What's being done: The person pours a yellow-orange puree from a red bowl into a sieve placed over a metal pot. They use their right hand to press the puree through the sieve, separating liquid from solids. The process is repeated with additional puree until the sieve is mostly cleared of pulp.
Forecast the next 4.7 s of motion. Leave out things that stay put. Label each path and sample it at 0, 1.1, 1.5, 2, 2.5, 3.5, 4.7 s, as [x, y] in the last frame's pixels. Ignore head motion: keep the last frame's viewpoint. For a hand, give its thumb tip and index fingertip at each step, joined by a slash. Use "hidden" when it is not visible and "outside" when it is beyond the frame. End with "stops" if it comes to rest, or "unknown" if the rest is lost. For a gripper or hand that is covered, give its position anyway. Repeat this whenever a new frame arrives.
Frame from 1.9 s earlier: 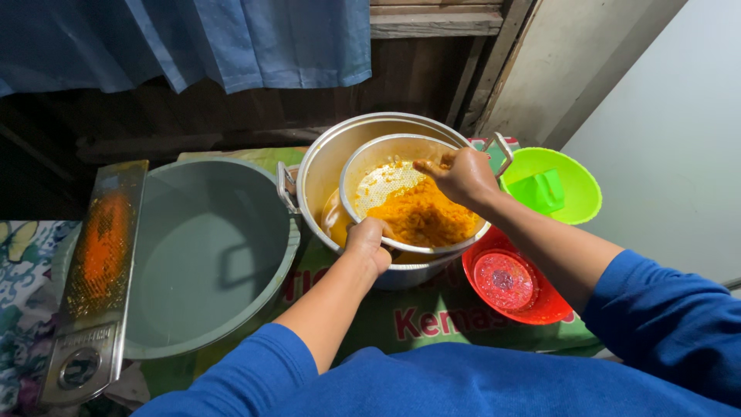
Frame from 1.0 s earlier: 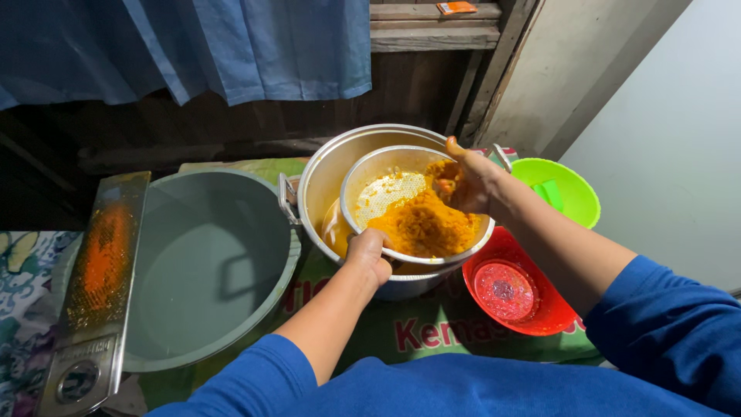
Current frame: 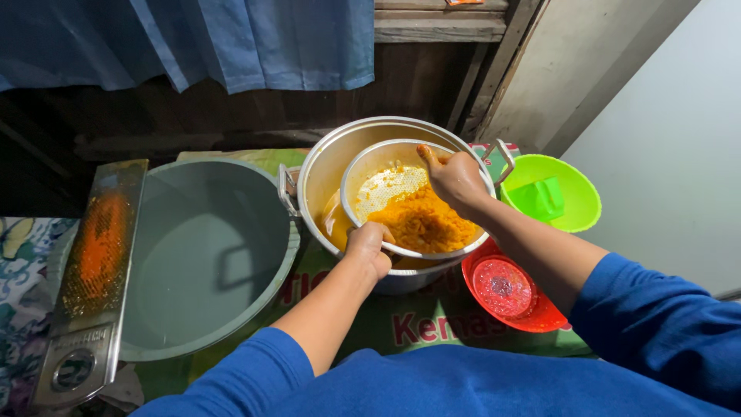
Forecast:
orange pulp clump: [441, 169] [442, 184] [518, 209] [506, 299] stops
right hand: [419, 148]/[434, 181] [430, 164]/[439, 193] [501, 189]/[503, 199] [513, 210]/[520, 211] [411, 236]/[414, 197] [433, 147]/[418, 174] [429, 163]/[420, 173]

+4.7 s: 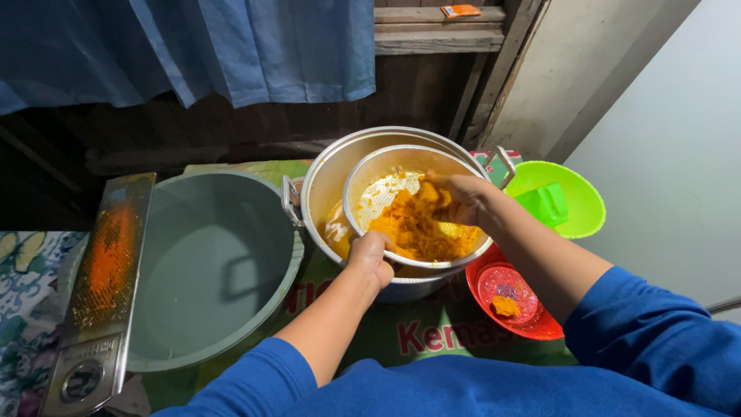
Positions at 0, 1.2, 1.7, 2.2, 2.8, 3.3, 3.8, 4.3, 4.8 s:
right hand: [429, 171]/[421, 181] [441, 168]/[440, 195] [427, 184]/[424, 188] [431, 175]/[424, 177] [436, 151]/[438, 182] [435, 167]/[437, 194] [446, 170]/[437, 177] [437, 155]/[437, 186] [436, 155]/[441, 191]

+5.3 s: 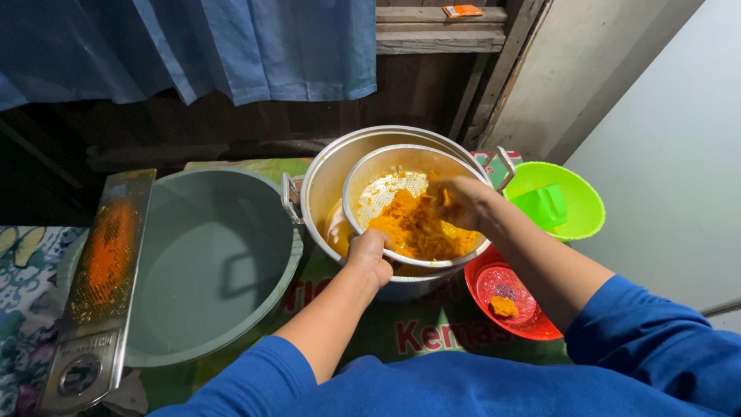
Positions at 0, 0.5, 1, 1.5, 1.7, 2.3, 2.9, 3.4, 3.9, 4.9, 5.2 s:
loose heap of orange pulp: [419, 227] [419, 229] [421, 226] [420, 226] [420, 227] [429, 221] [425, 221] [420, 212] [413, 224] stops
orange pulp clump: [441, 198] [438, 195] [443, 186] [443, 184] [443, 191] [521, 222] [519, 289] stops
right hand: [431, 178]/[427, 184] [427, 181]/[424, 182] [434, 145]/[441, 184] [439, 156]/[439, 182] [439, 171]/[441, 193] [510, 215]/[512, 220] [447, 228]/[458, 213] [411, 255]/[407, 240] [438, 195]/[429, 190] [441, 171]/[439, 204] [437, 185]/[430, 179]

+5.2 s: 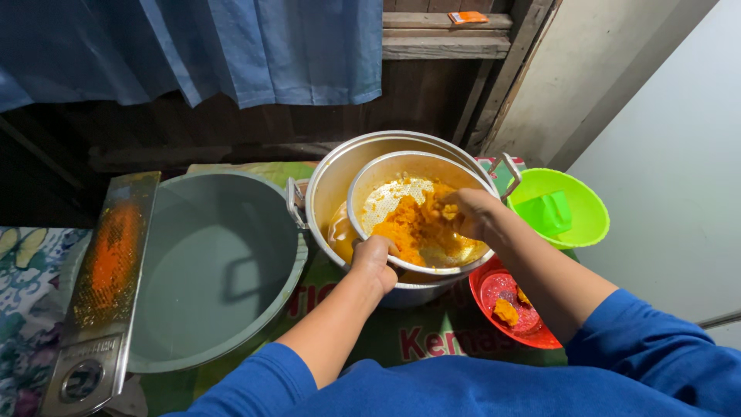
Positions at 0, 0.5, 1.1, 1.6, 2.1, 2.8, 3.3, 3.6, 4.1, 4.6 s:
orange pulp clump: [447, 210] [442, 204] [452, 198] [446, 204] [446, 201] [451, 195] [454, 200] [448, 207] [530, 218] [506, 286]
left hand: [393, 249]/[378, 227] [396, 250]/[384, 225] [396, 247]/[386, 226] [395, 248]/[382, 228] [397, 247]/[392, 221] [394, 249]/[380, 229] [394, 248]/[383, 228] [395, 249]/[382, 226] [396, 251]/[379, 227] [396, 250]/[386, 225]
right hand: [441, 191]/[434, 186] [444, 193]/[437, 183] [454, 159]/[449, 192] [438, 182]/[439, 202] [442, 184]/[434, 183] [442, 159]/[452, 204] [455, 176]/[450, 201] [437, 187]/[442, 209] [513, 213]/[521, 225] [516, 192]/[514, 195]

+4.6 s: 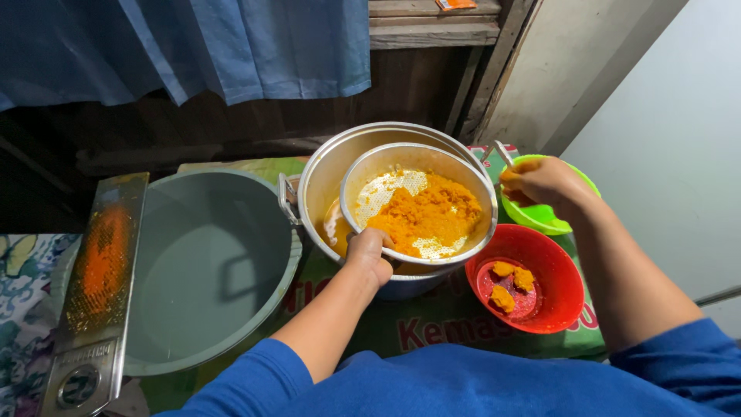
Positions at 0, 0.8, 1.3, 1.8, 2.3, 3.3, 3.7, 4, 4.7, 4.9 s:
loose heap of orange pulp: [424, 215] [410, 222] stops
orange pulp clump: hidden [433, 217] [439, 197] [444, 193] [443, 196] [438, 195] [445, 193] [442, 190] [437, 187] [432, 184]
right hand: [508, 178]/[506, 182] [422, 230]/[425, 214] [439, 174]/[426, 177] [438, 151]/[441, 185] [441, 174]/[439, 192] [431, 160]/[430, 179] [448, 147]/[439, 181] [448, 163]/[439, 189] [433, 163]/[420, 177] [426, 164]/[420, 174]

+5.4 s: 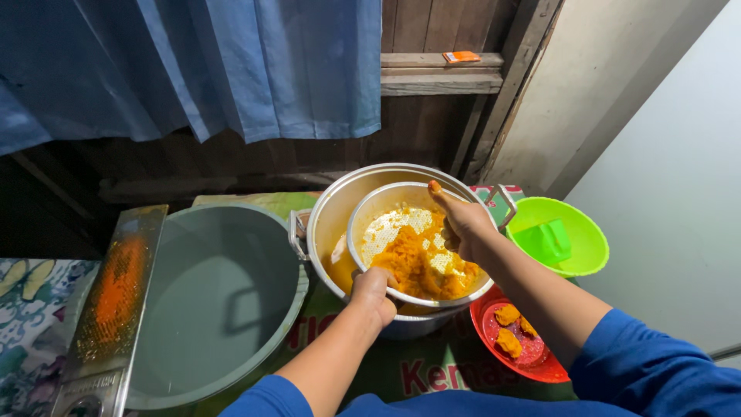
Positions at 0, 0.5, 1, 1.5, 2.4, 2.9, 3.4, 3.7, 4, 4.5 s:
loose heap of orange pulp: [416, 263] [414, 265] [414, 263] [413, 263] [415, 263] [414, 272] [424, 277] stops
orange pulp clump: [449, 225] [444, 226] [444, 228] [443, 243] [518, 326] stops
orange pulp clump: hidden hidden hidden hidden hidden hidden [437, 251] [449, 243] [444, 242] [438, 234]
right hand: [432, 185]/[451, 214] [444, 190]/[444, 219] [449, 200]/[442, 220] [437, 214]/[441, 239] [504, 228]/[510, 230] [388, 269]/[389, 227] [425, 241]/[416, 242] [441, 221]/[430, 222] [443, 214]/[432, 218] [428, 198]/[432, 234]

